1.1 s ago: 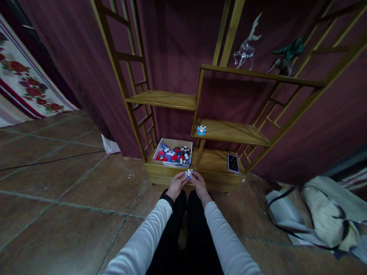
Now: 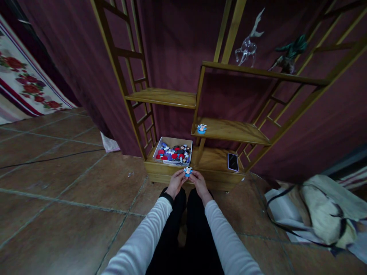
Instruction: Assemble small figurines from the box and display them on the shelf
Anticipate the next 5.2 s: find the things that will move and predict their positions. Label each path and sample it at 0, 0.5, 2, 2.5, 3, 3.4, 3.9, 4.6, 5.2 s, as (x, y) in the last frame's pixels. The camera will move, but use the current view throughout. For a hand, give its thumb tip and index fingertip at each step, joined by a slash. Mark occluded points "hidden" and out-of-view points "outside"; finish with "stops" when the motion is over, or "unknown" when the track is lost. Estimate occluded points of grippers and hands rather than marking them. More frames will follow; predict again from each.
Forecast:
left hand: (186, 173)/(185, 171) (188, 175)/(187, 171) (187, 175)/(186, 172) (187, 176)/(186, 173) (188, 176)/(187, 173) (189, 177)/(188, 171) (191, 179)/(190, 172) (192, 181)/(191, 173) (190, 178)/(187, 171)

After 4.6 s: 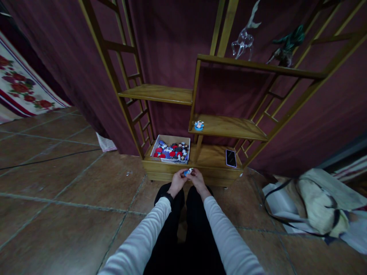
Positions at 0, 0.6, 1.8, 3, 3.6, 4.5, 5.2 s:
left hand: (190, 178)/(189, 170) (188, 175)/(185, 169) (188, 174)/(187, 171) (186, 172)/(185, 171) (187, 174)/(184, 169) (183, 170)/(185, 170) (184, 171)/(185, 169)

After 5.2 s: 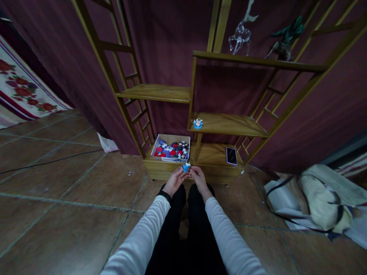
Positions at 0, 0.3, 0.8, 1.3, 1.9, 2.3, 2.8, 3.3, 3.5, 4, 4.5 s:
left hand: (183, 169)/(185, 168) (188, 173)/(185, 165) (190, 174)/(185, 167) (189, 176)/(186, 166) (187, 173)/(186, 167) (187, 173)/(186, 167) (187, 173)/(186, 168) (186, 172)/(185, 171) (186, 172)/(185, 171) (186, 172)/(185, 170) (189, 176)/(188, 169)

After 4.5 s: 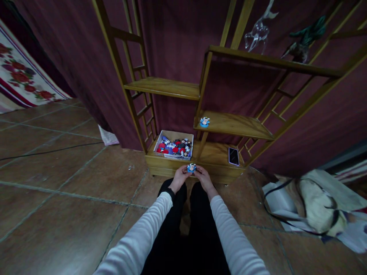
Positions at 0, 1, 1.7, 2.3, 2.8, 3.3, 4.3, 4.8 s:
left hand: (193, 174)/(192, 167) (188, 176)/(193, 166) (187, 177)/(192, 165) (191, 172)/(189, 168) (194, 172)/(191, 168) (197, 171)/(193, 164) (198, 167)/(195, 161) (198, 165)/(197, 161)
right hand: (194, 172)/(194, 167) (191, 174)/(192, 168) (191, 174)/(191, 169) (192, 171)/(191, 167) (197, 172)/(196, 166) (198, 170)/(196, 166) (200, 163)/(197, 162) (200, 162)/(199, 163)

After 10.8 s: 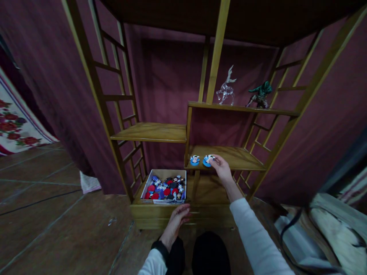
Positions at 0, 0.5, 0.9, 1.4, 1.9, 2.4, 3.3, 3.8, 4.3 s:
small blue and white figurine: (208, 160) (193, 151) (193, 151) (193, 151) (193, 151) (193, 151) (194, 152) (194, 153) (198, 154)
left hand: (189, 209)/(189, 206) (189, 210)/(190, 207) (190, 210)/(191, 208) (189, 210)/(190, 207) (190, 210)/(191, 208) (189, 210)/(191, 208) (190, 210)/(191, 209) (185, 211)/(186, 209) (167, 209)/(168, 208)
right hand: (209, 162)/(209, 157) (192, 150)/(193, 148) (192, 152)/(193, 150) (198, 161)/(197, 155) (194, 162)/(194, 157) (199, 152)/(198, 148) (192, 154)/(192, 152) (193, 154)/(193, 151) (206, 180)/(206, 176)

